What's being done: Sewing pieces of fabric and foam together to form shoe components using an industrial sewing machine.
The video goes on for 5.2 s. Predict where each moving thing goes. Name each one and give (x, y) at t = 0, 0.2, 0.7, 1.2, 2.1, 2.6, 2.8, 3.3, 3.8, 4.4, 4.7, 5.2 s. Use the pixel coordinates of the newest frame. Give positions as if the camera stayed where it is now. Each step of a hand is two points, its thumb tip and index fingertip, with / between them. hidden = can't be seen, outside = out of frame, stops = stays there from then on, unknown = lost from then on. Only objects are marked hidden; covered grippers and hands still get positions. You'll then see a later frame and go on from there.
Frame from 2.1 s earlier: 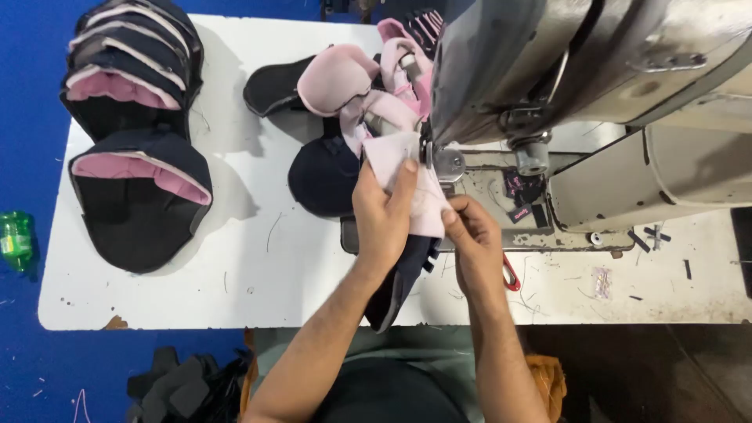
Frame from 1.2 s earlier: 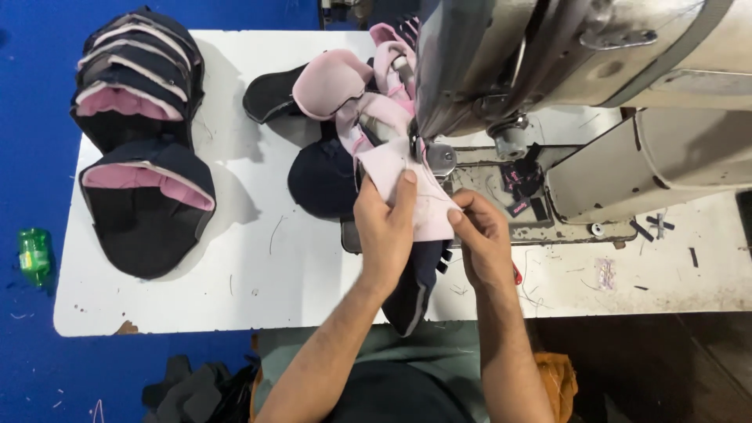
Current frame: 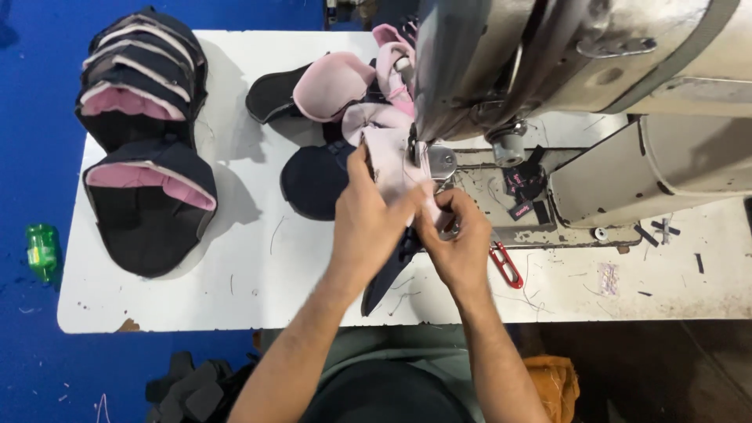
navy shoe upper with pink lining: (397, 211) (394, 217) (396, 213) (396, 209) (390, 215) (393, 218) (391, 218) (386, 215) (382, 205) (399, 201) (398, 196) (392, 204)
left hand: (424, 184)/(372, 142) (410, 184)/(385, 141) (406, 170)/(393, 126) (428, 187)/(377, 141) (408, 190)/(398, 145) (406, 186)/(401, 146) (410, 182)/(404, 147) (417, 181)/(390, 144) (408, 172)/(409, 149) (417, 175)/(370, 157) (413, 182)/(371, 163) (400, 177)/(380, 155)
right hand: (420, 209)/(437, 210) (418, 213)/(434, 203) (423, 209)/(434, 200) (416, 206)/(434, 189) (423, 200)/(433, 186) (428, 207)/(437, 197) (432, 205)/(442, 197) (423, 197)/(438, 191) (418, 192)/(438, 184) (424, 193)/(441, 184) (422, 195)/(434, 186) (422, 192)/(434, 181)

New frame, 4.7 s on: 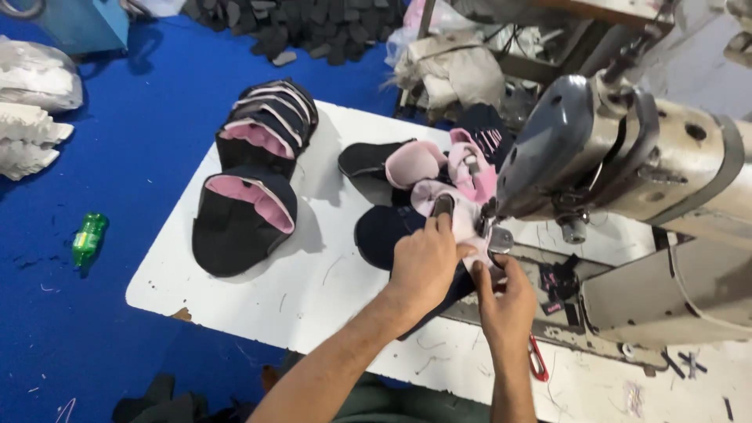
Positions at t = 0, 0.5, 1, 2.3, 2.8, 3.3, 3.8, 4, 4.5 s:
navy shoe upper with pink lining: (458, 258) (451, 264) (452, 264) (454, 271) (457, 274) (455, 270) (450, 266) (451, 264) (456, 251)
left hand: (477, 250)/(444, 227) (469, 242)/(453, 222) (470, 241)/(455, 221) (469, 248)/(456, 235) (470, 251)/(458, 233) (469, 247)/(457, 234) (464, 241)/(454, 229) (465, 240)/(454, 228) (480, 254)/(454, 211)
right hand: (479, 263)/(488, 259) (478, 261)/(488, 256) (481, 261)/(491, 254) (489, 269)/(496, 264) (491, 271)/(498, 267) (487, 270)/(496, 263) (482, 264)/(490, 256) (482, 265)/(489, 257) (475, 260)/(485, 257)

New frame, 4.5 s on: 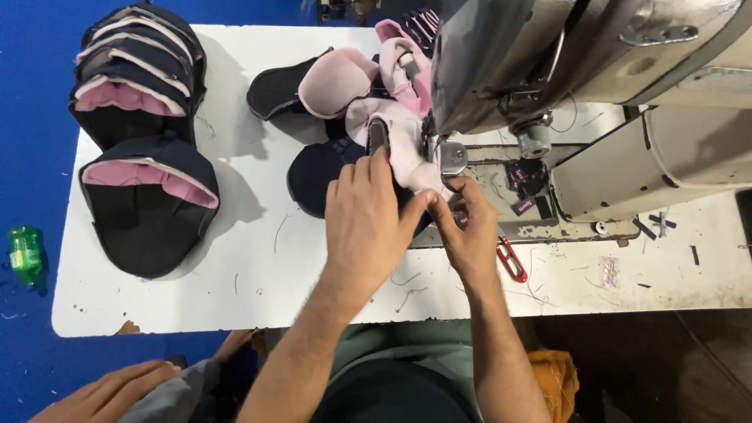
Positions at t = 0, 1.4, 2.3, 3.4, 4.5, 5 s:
navy shoe upper with pink lining: (405, 194) (399, 206) (388, 202) (394, 198) stops
left hand: (431, 195)/(388, 151) (413, 193)/(392, 167) (257, 184)/(184, 140) (401, 246)/(348, 191) (404, 238)/(356, 187) (405, 238)/(357, 185)

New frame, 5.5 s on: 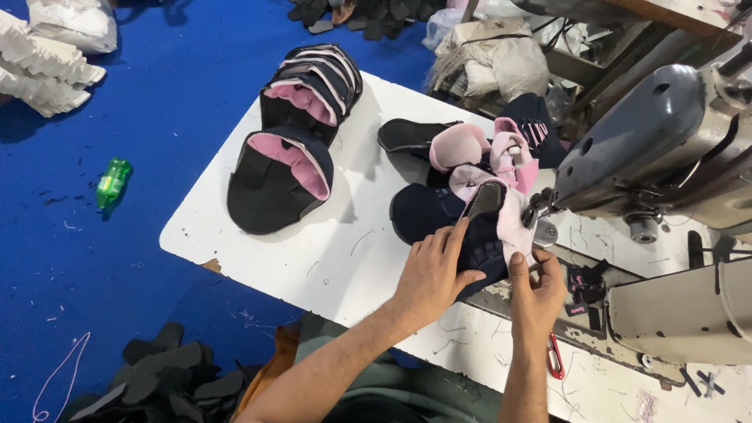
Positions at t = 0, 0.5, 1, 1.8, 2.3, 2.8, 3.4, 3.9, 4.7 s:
left hand: (484, 277)/(462, 219) (483, 277)/(461, 220) (483, 277)/(460, 219) (482, 276)/(461, 219) (484, 275)/(461, 218) (483, 274)/(461, 216) (527, 247)/(490, 212) (517, 233)/(498, 214) (511, 229)/(505, 223)
right hand: (517, 255)/(524, 250) (516, 254)/(521, 253) (516, 254)/(523, 252) (517, 254)/(524, 251) (517, 254)/(524, 251) (516, 254)/(522, 251) (509, 258)/(514, 256) (507, 254)/(513, 252) (514, 264)/(512, 265)

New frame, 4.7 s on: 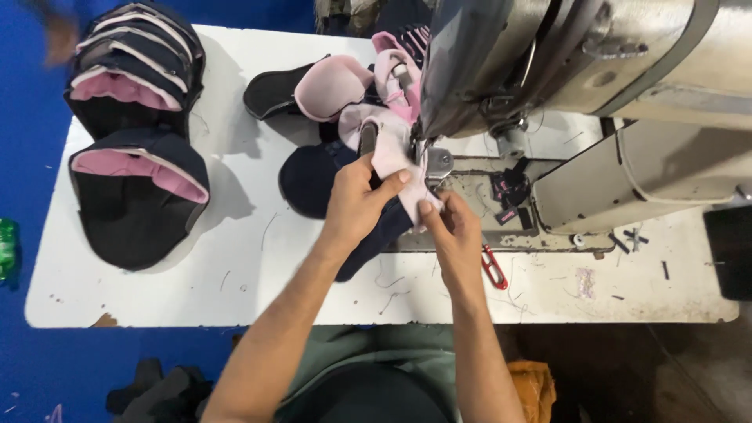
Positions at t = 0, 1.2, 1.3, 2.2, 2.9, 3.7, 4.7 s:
navy shoe upper with pink lining: (390, 202) (393, 205) (395, 204) (390, 203) (385, 192) (374, 181) (370, 165)
left hand: (406, 173)/(402, 167) (400, 161)/(394, 157) (399, 162)/(393, 154) (407, 174)/(387, 162) (407, 172)/(377, 148) (405, 161)/(395, 135) (397, 140)/(387, 126)
right hand: (426, 207)/(427, 207) (428, 195)/(427, 195) (429, 191)/(428, 193) (429, 196)/(425, 199) (423, 199)/(418, 210) (419, 198)/(409, 208) (420, 198)/(400, 205)

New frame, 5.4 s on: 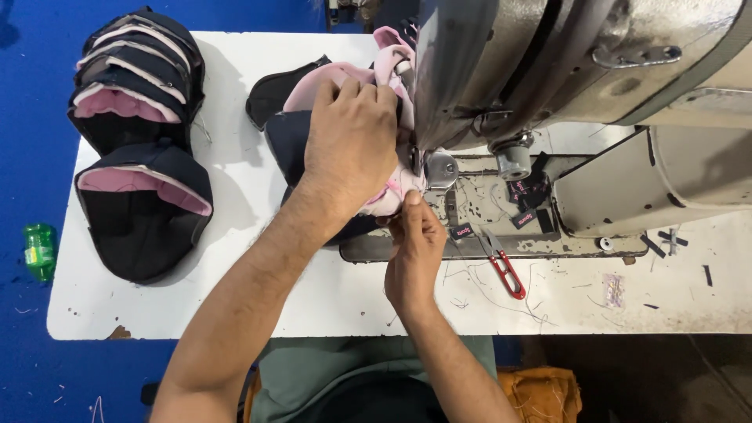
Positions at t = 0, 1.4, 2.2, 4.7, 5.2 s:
navy shoe upper with pink lining: (358, 170) (355, 192) (356, 195) (355, 184) (322, 289)
left hand: (392, 126)/(379, 110) (400, 193)/(347, 142) (402, 183)/(355, 142) (331, 154)/(308, 143) (288, 282)/(287, 255)
right hand: (417, 197)/(387, 197) (409, 215)/(397, 219) (416, 210)/(407, 219) unknown

